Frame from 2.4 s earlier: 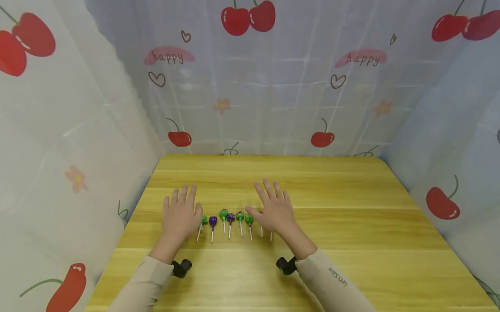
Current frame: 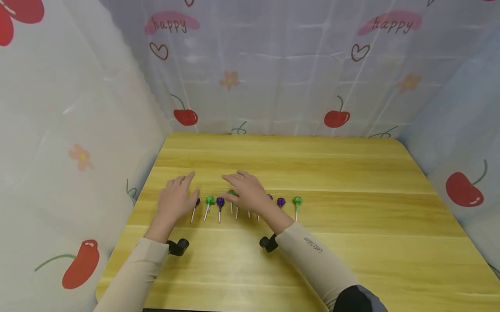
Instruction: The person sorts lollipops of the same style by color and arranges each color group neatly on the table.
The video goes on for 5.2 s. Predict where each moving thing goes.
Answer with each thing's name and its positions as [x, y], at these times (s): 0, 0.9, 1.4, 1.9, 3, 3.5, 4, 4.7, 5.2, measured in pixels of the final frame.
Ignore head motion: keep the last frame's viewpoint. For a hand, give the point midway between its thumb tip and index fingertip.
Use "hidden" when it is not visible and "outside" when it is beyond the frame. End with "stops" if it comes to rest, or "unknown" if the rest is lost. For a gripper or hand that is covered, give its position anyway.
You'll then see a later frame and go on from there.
purple lollipop: [196, 205] [196, 201] [193, 171] [198, 172] stops
purple lollipop: [220, 205] [220, 204] [220, 203] [221, 202] [218, 173] stops
left hand: [199, 181] [201, 200] [198, 171] [203, 173] [203, 174] [203, 172] [204, 167] [240, 188] [241, 191]
right hand: [224, 187] [216, 202] [216, 203] [217, 202] [217, 171] [216, 172] [231, 156] [253, 174] [258, 182]

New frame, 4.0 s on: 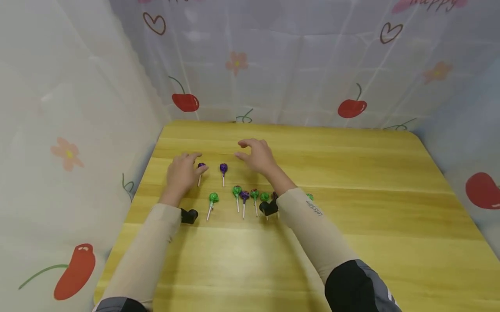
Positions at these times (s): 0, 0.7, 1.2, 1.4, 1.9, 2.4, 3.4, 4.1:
purple lollipop: [245, 199] [245, 199] [245, 199] [245, 199] [247, 197] [249, 193] [248, 172] [249, 171]
purple lollipop: [278, 199] [278, 199] [278, 199] [278, 199] [277, 197] [278, 198] [280, 198] [272, 173]
left hand: [207, 162] [248, 185] [249, 189] [250, 191] [252, 196] [254, 188] [252, 168] [253, 170]
right hand: [238, 149] [263, 171] [268, 180] [271, 184] [275, 195] [276, 197] [276, 197] [271, 171]

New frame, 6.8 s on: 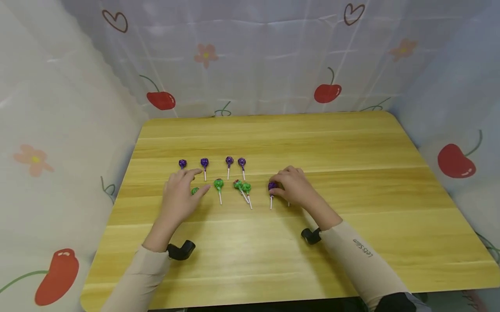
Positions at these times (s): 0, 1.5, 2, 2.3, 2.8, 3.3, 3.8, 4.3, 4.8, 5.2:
green lollipop: [195, 192] [195, 192] [195, 192] [195, 192] [195, 192] [194, 197] [169, 212] stops
green lollipop: [219, 187] [219, 187] [219, 187] [219, 187] [218, 187] [218, 188] [219, 188] [219, 187] [204, 197] [197, 208]
purple lollipop: [272, 189] [264, 160] stops
left hand: [209, 179] [198, 192] [197, 193] [199, 190] [204, 189] [200, 193] [177, 207] stops
right hand: [271, 188] [264, 159] [245, 154] [223, 168] [214, 185] [216, 187] [217, 188] [216, 188] [204, 197] [197, 209]

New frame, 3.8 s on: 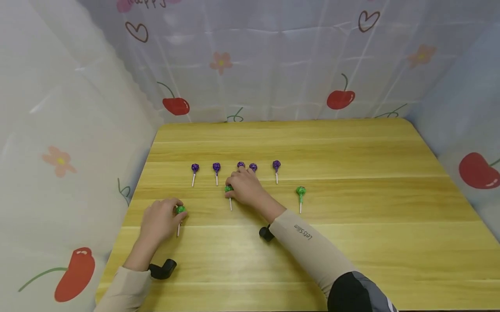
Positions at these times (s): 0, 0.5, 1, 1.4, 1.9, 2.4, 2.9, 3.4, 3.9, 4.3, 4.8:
green lollipop: [230, 192] [230, 192] [215, 201] [208, 212] [209, 211] [209, 209] [209, 209] [209, 209] hidden hidden hidden
green lollipop with red marking: [250, 192] [250, 192] [250, 192] [250, 192] [250, 192] [250, 192] [250, 192] [251, 191] [247, 194] [240, 211] [241, 216]
left hand: [188, 210] [189, 213] [190, 213] [189, 213] [189, 210] [205, 197] [254, 185] [256, 189] [253, 190] [246, 210] [247, 215]
right hand: [227, 192] [227, 192] [215, 201] [208, 212] [208, 210] [248, 188] [257, 194] [262, 191] stops

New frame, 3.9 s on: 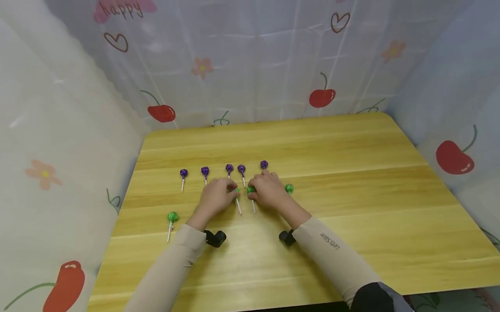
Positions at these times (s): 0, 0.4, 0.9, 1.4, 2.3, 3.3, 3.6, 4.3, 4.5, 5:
green lollipop with red marking: [236, 195] [229, 212] [230, 217] stops
green lollipop: [251, 193] [251, 194] [252, 194] [246, 203] [245, 211] stops
green lollipop: [289, 190] [289, 190] [289, 190] [289, 190] [289, 190] [291, 193] [292, 190] [288, 190] [281, 194] [269, 207]
left hand: [241, 191] [235, 210] [236, 215] stops
right hand: [250, 193] [250, 193] [250, 193] [246, 203] [243, 209] [289, 178] [287, 185] [284, 190] [277, 192] [266, 206]

